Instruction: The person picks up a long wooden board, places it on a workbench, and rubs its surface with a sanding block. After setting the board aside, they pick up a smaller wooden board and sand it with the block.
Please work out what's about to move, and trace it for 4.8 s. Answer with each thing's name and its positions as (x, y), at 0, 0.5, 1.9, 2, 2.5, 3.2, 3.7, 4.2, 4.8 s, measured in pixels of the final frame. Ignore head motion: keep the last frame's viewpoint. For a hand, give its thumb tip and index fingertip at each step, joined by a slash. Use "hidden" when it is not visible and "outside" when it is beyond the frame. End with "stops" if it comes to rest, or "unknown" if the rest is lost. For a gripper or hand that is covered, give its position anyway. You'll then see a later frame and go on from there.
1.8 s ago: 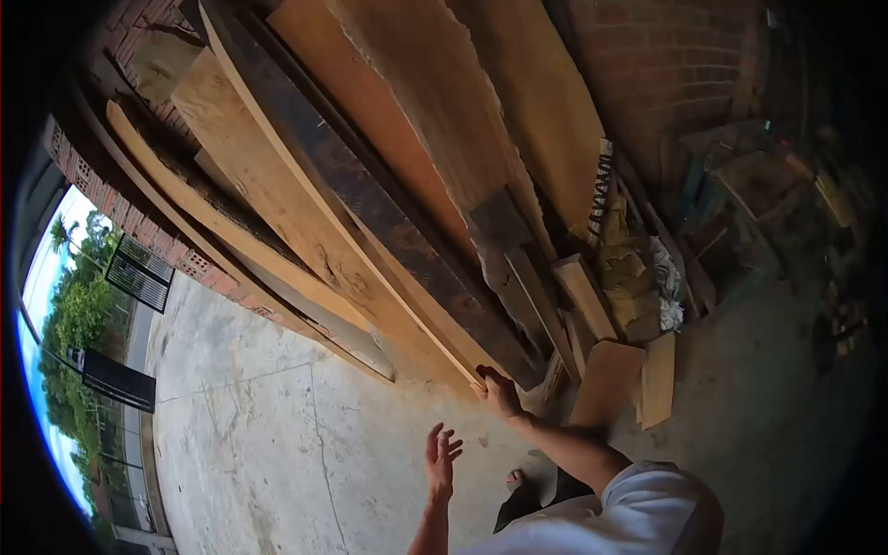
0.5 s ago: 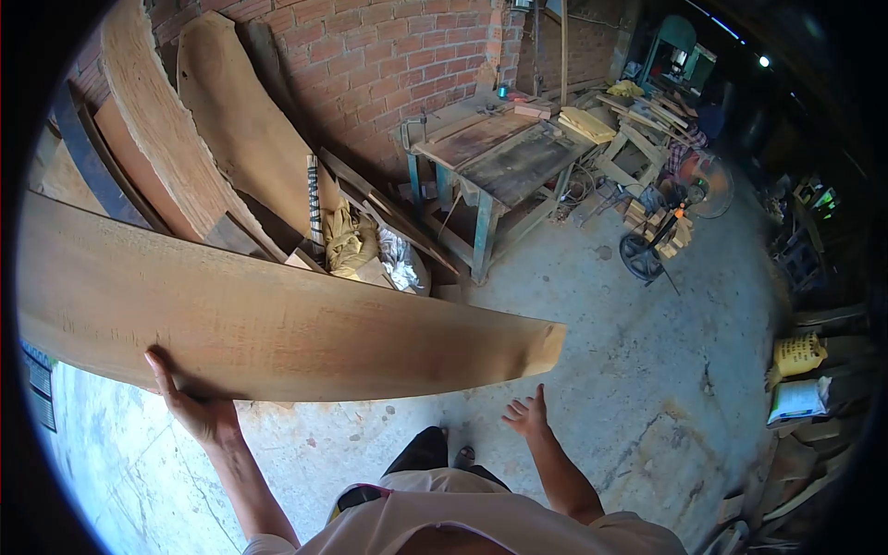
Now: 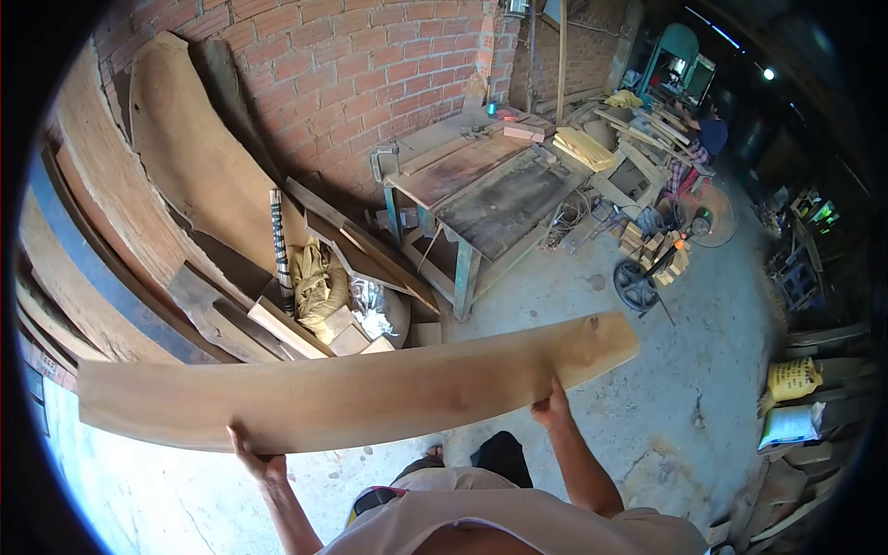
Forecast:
long light wooden board: (364, 400) (498, 282) (523, 209) (525, 212) (528, 213) (526, 200) (523, 202) (521, 198) (466, 283)
dark sanding block: (545, 158) (545, 158) (545, 158) (538, 158) (535, 140) (548, 151) (556, 147) (544, 156) (532, 179)
left hand: (227, 427)/(237, 411) (397, 372)/(387, 363) (481, 235)/(478, 240) (486, 235)/(482, 242) (486, 239)/(486, 243) (505, 225)/(510, 232) (504, 226)/(504, 234) (505, 222)/(508, 230) (499, 238)/(504, 239)
right hand: (552, 372)/(541, 370) (605, 230)/(594, 233) (539, 141)/(542, 133) (538, 151)/(542, 145) (540, 131)/(539, 128) (550, 148)/(543, 131) (563, 140)/(553, 132) (553, 150)/(543, 140) (542, 175)/(532, 164)

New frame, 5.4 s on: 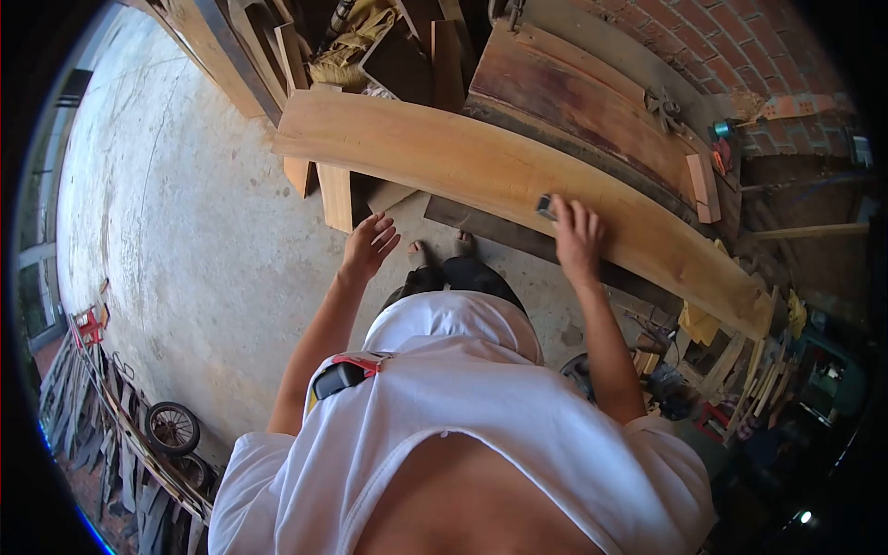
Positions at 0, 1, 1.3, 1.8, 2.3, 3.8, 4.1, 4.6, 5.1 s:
long light wooden board: (516, 180) (516, 180) (516, 180) (357, 146) (368, 131) (487, 172) (495, 172) (537, 222) (537, 222)
dark sanding block: (549, 208) (512, 138) (402, 128) (292, 93) (418, 150) (315, 120) (330, 105) (366, 105) (615, 185)
left hand: (374, 216)/(381, 214) (276, 179)/(288, 181) (267, 135)/(275, 140) (276, 131)/(290, 132) (278, 134)/(292, 131) (267, 116)/(299, 129) (269, 115)/(300, 127) (306, 123)/(291, 104) (435, 164)/(436, 132)
right hand: (557, 223)/(558, 198) (512, 148)/(524, 127) (412, 142)/(408, 115) (297, 101)/(295, 80) (427, 168)/(421, 133) (323, 136)/(320, 108) (333, 122)/(335, 94) (383, 117)/(389, 94) (605, 196)/(626, 187)

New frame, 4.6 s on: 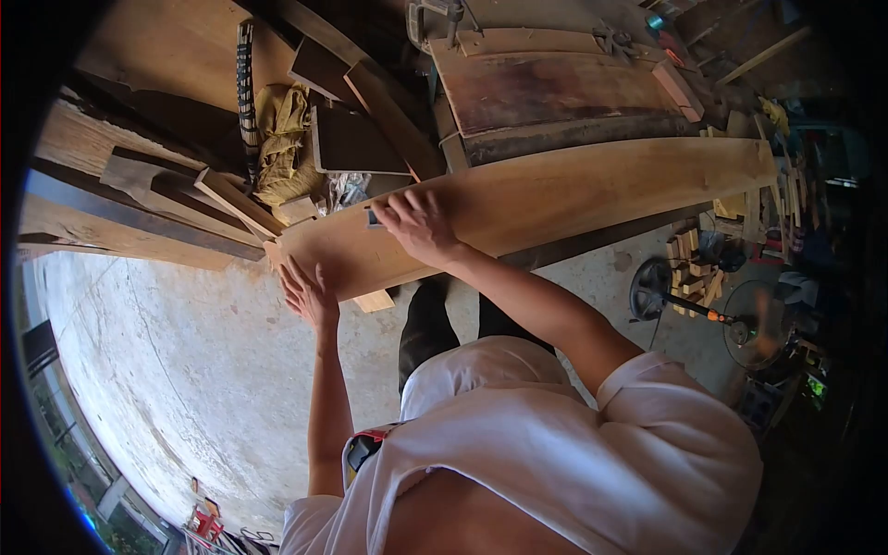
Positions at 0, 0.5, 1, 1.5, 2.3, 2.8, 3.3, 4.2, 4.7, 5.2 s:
dark sanding block: (377, 216) (630, 151) (695, 179) (668, 173) (721, 153) (746, 145) (739, 147) (730, 167) (755, 154) (765, 143)
left hand: (320, 265)/(287, 256) (479, 228)/(460, 197) unknown
right hand: (402, 216)/(393, 191) (627, 163)/(640, 146) (691, 191)/(703, 173) (664, 186)/(678, 167) (714, 159)/(726, 150) (740, 148)/(748, 140) (736, 152)/(744, 144) (729, 180)/(737, 161) (753, 160)/(759, 150) (762, 146)/(769, 141)

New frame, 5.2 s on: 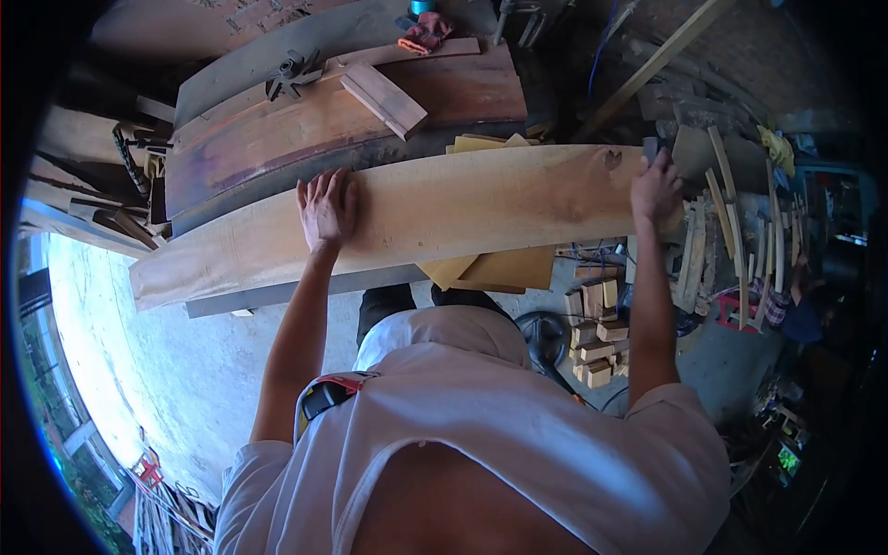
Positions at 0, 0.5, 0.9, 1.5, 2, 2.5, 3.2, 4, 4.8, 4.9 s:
dark sanding block: (652, 153) (664, 150) (613, 137) (646, 197) (447, 235) (330, 243) (291, 197) (207, 254) (189, 291) (211, 281)
left hand: (351, 184)/(343, 168) (349, 185)/(342, 169) (349, 185)/(342, 170) (349, 187)/(340, 173) (324, 196)/(306, 172) (254, 244)/(237, 230) (252, 246)/(235, 231) (220, 288)/(228, 279) (221, 309)/(240, 278) (220, 310)/(242, 279)
right hand: (645, 159)/(664, 148) (660, 158)/(675, 144) (611, 151)/(626, 130) (640, 209)/(649, 183) (462, 244)/(444, 214) (346, 255)/(321, 228) (299, 207)/(284, 182) (216, 259)/(202, 243) (195, 293)/(182, 283) (218, 284)/(199, 272)

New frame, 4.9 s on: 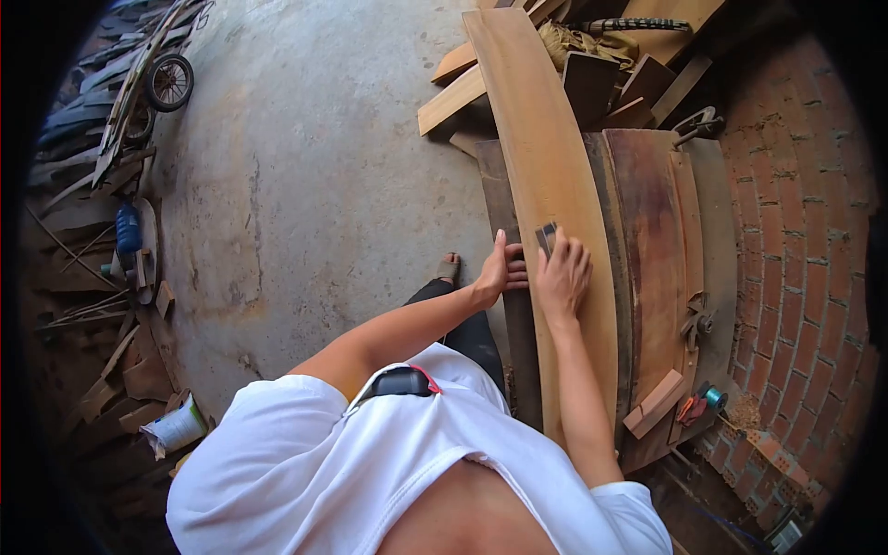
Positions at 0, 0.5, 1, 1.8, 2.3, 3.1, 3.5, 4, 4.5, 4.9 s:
long light wooden board: (566, 243) (566, 243) (566, 243) (566, 243) (566, 243) (566, 243) (566, 243) (539, 297) (569, 295) (546, 270)
dark sanding block: (548, 239) (532, 136) (529, 189) (496, 52) (538, 126) (637, 234) (680, 291) stops
left hand: (502, 229)/(527, 247) (516, 237)/(536, 259) (460, 110)/(472, 120) (496, 97)/(500, 98) (496, 97)/(501, 99) (494, 111)/(491, 94) (540, 174)/(540, 156) (524, 222)/(533, 243) (565, 212)/(590, 234) (510, 195)/(521, 212)
right hand: (543, 250)/(563, 228) (526, 147)/(545, 130) (521, 202)/(542, 176) (490, 60)/(505, 43) (530, 136)/(549, 115) (627, 237)/(652, 232) (637, 344)/(660, 343) (585, 414)/(606, 413) (599, 439)/(603, 439) (589, 379)/(610, 365)

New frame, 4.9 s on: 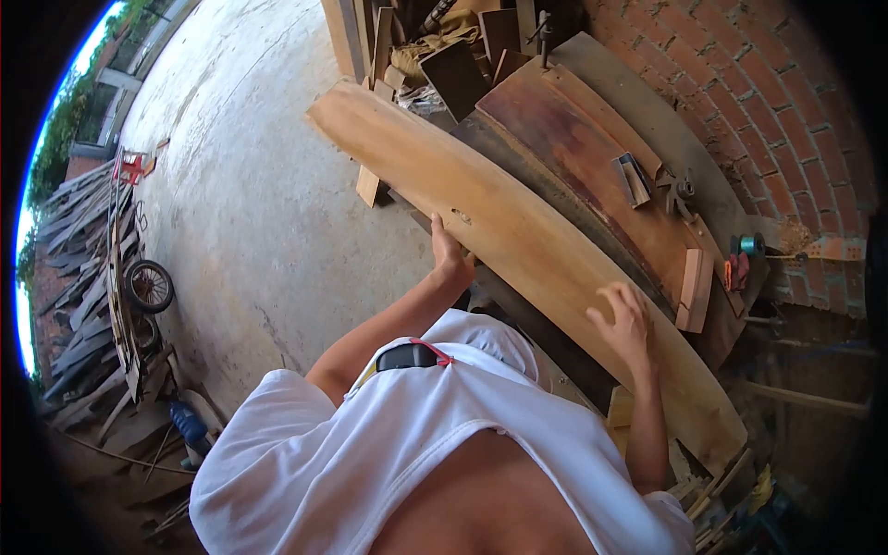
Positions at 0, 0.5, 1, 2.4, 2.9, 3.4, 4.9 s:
long light wooden board: (524, 247) (520, 225) stops
dark sanding block: (631, 180) (620, 166) (508, 259) (403, 151) (380, 124) (347, 91) (377, 139)
left hand: (431, 214)/(456, 219) (436, 244)/(445, 242) (420, 217)/(429, 221) (178, 129)/(185, 120) (138, 128)/(130, 119) (151, 99)/(146, 91) (147, 145)/(144, 150)
right hand: (597, 314)/(607, 289) (611, 173)/(622, 154) (510, 277)/(507, 238) (395, 158)/(395, 127) (377, 132)/(380, 107) (344, 99)/(346, 77) (374, 142)/(369, 115)

